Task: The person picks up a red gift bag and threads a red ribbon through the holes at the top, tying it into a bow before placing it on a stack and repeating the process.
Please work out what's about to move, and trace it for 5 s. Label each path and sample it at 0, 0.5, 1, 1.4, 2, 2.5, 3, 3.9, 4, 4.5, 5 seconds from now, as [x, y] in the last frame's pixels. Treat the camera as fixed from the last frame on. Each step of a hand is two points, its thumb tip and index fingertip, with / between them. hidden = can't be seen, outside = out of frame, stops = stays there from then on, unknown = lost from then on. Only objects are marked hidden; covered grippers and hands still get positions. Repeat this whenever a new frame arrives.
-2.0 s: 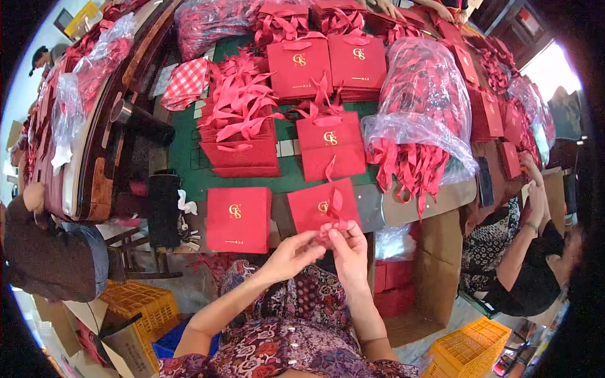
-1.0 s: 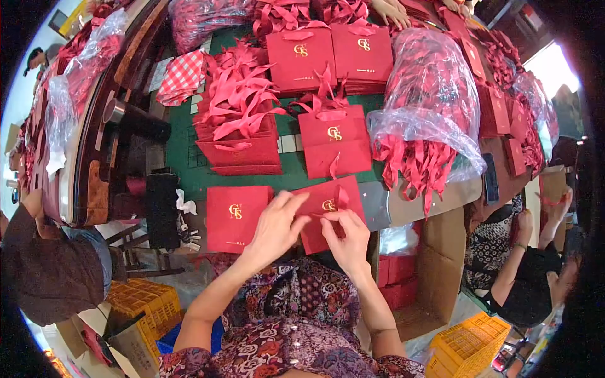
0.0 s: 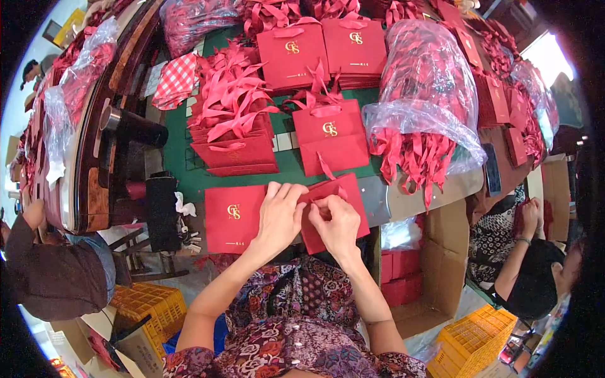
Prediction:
red gift bag with gold logo: [332, 214] [335, 212] [328, 215] [321, 228] [324, 227] [324, 228] [324, 229] [340, 217] [339, 212] [329, 212] [313, 223]
red ribbon: [339, 194] [341, 193] [323, 213] [324, 239] [331, 231] [330, 220] [339, 222] [359, 213] [363, 209] [362, 216] [373, 199]
left hand: [301, 206]/[304, 192] [302, 205]/[305, 197] [312, 207]/[304, 197] [316, 216]/[318, 211] [317, 211]/[319, 205] [311, 201]/[307, 195] [329, 184]/[327, 177] [324, 194]/[315, 170] [317, 202]/[304, 176] [318, 213]/[313, 195] [302, 234]/[300, 218]
right hand: [313, 208]/[322, 208] [311, 207]/[319, 205] [328, 205]/[327, 194] [329, 209]/[328, 208] [328, 182]/[327, 184] [328, 189]/[338, 185] [341, 184]/[346, 181] [373, 181]/[370, 181] [381, 181]/[377, 184] [388, 184]/[383, 184] [389, 179]/[384, 178]

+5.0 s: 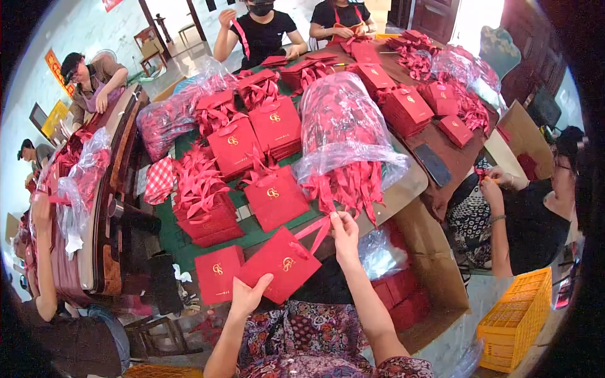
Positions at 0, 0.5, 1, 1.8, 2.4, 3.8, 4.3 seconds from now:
red gift bag with gold logo: [279, 266] [277, 257] [290, 255] [293, 258] [290, 258] [294, 259] [300, 260]
red ribbon: [316, 232] [275, 210] stops
red ribbon: hidden [333, 199] [321, 221] [292, 253] [295, 271] [299, 285] [302, 284]
left hand: [270, 274]/[266, 263] [281, 277]/[286, 255] [309, 269]/[302, 251] [284, 248]/[281, 236] [280, 254]/[275, 243] [294, 246]/[293, 236] [296, 247]/[295, 241]
right hand: [333, 214]/[329, 215] [328, 214]/[328, 208] [311, 246]/[315, 242] [315, 245]/[316, 237] [302, 245]/[309, 244] stops

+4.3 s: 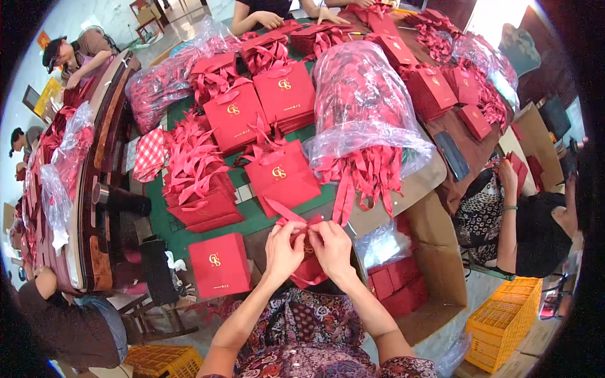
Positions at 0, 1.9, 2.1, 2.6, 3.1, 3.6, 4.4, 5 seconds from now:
red gift bag with gold logo: [308, 253] [303, 253] [302, 250] [298, 245] [298, 245] [298, 245] [298, 245] [304, 246]
red ribbon: [308, 277] [311, 239] [312, 236] [314, 232] [326, 241] [323, 233] [305, 236] [312, 239]
left hand: [302, 235]/[302, 228] [307, 235]/[303, 230] [306, 226]/[302, 217] [315, 251]/[304, 232] [283, 261]/[281, 256] [315, 255]/[308, 245] [286, 249]/[285, 234] [288, 239]/[285, 224]
right hand: [312, 234]/[315, 229] [339, 209]/[340, 206] [325, 247]/[333, 242] [319, 240]/[325, 241] [335, 222]/[339, 224] [333, 214]/[333, 216] [296, 250]/[298, 242] [303, 237]/[309, 236]

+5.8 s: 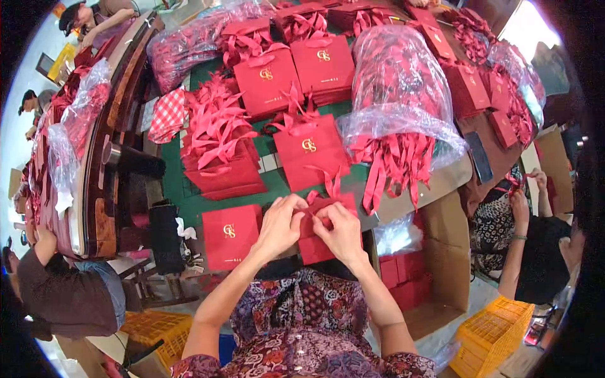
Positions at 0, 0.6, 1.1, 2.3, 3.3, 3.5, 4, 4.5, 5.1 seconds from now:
red gift bag with gold logo: [327, 229] [325, 230] [321, 243] [320, 241] [319, 235] [319, 234] [322, 236] [323, 224] [328, 247]
red ribbon: [320, 212] [318, 210] [317, 221] [322, 229] [323, 227] [326, 222] [329, 229] [338, 207] [347, 192]
left hand: [300, 214]/[302, 207] [302, 218]/[305, 211] [310, 227]/[307, 222] [307, 218]/[297, 211] [315, 190]/[313, 190] [319, 191]/[317, 190] [322, 194]/[322, 197] [317, 212]/[304, 195] [327, 245]/[322, 224]
right hand: [315, 219]/[322, 216] [312, 219]/[317, 214] [318, 216]/[320, 214] [314, 185]/[314, 185] [331, 186]/[335, 183] [325, 191]/[325, 185] [328, 192]/[326, 188] [347, 180]/[343, 182] [364, 168]/[359, 165]

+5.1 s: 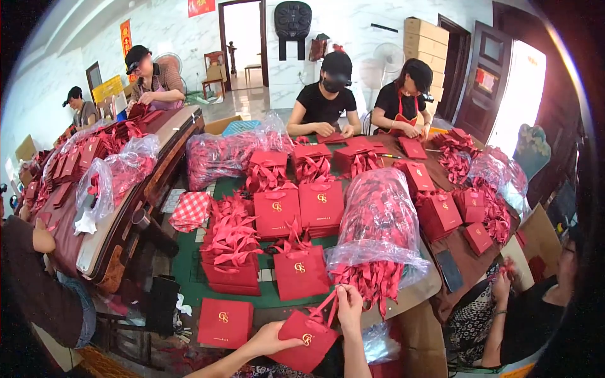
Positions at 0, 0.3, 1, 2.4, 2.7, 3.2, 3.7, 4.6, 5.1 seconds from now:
red gift bag with gold logo: [303, 341] [294, 303] [301, 268] [301, 262] stops
red gift bag with gold logo: [224, 323] [224, 323] [224, 323] [228, 323] [240, 319] [296, 320] [288, 322] stops
red ribbon: [326, 305] [303, 267] [297, 231] stops
red ribbon: hidden hidden hidden hidden [348, 301] [348, 301] [342, 304] [317, 326] [304, 337]
left hand: [304, 343]/[301, 327] [290, 300]/[284, 284] [294, 269]/[267, 248] [216, 325]/[201, 309] [228, 326]/[216, 307] [294, 355]/[296, 330] [291, 341]/[292, 328] [285, 321]/[283, 308] [288, 319]/[285, 298]
right hand: [342, 287]/[339, 286] [346, 311]/[345, 307] [304, 307]/[305, 290] [243, 327]/[258, 314] [268, 319]/[272, 311] [327, 318]/[335, 310] [324, 319]/[325, 315] [337, 309]/[347, 308] [318, 312]/[322, 308]

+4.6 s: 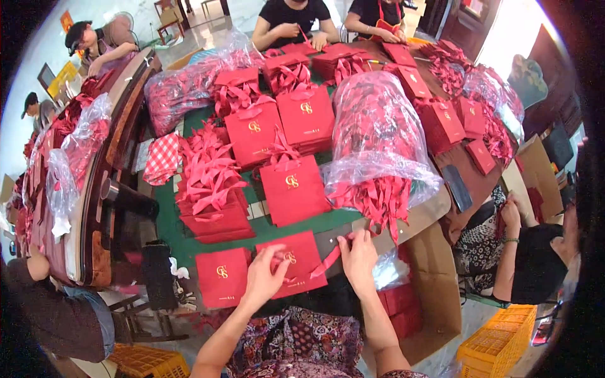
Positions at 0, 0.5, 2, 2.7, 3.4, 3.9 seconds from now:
red gift bag with gold logo: [291, 264] [294, 264] [303, 275] [302, 274] [297, 279] [290, 275]
red ribbon: [325, 264] [313, 279] [306, 296] [307, 299] [321, 283] [315, 273]
left hand: [289, 263]/[284, 248] [292, 258]/[284, 235] [299, 254]/[300, 245] [301, 253]/[300, 245] [314, 265]/[311, 260] [311, 266]/[312, 260]
right hand: [343, 239]/[354, 237] [323, 246]/[327, 241] [309, 255]/[313, 251] [309, 253]/[310, 250] [317, 253]/[319, 252] [316, 253]/[318, 253]

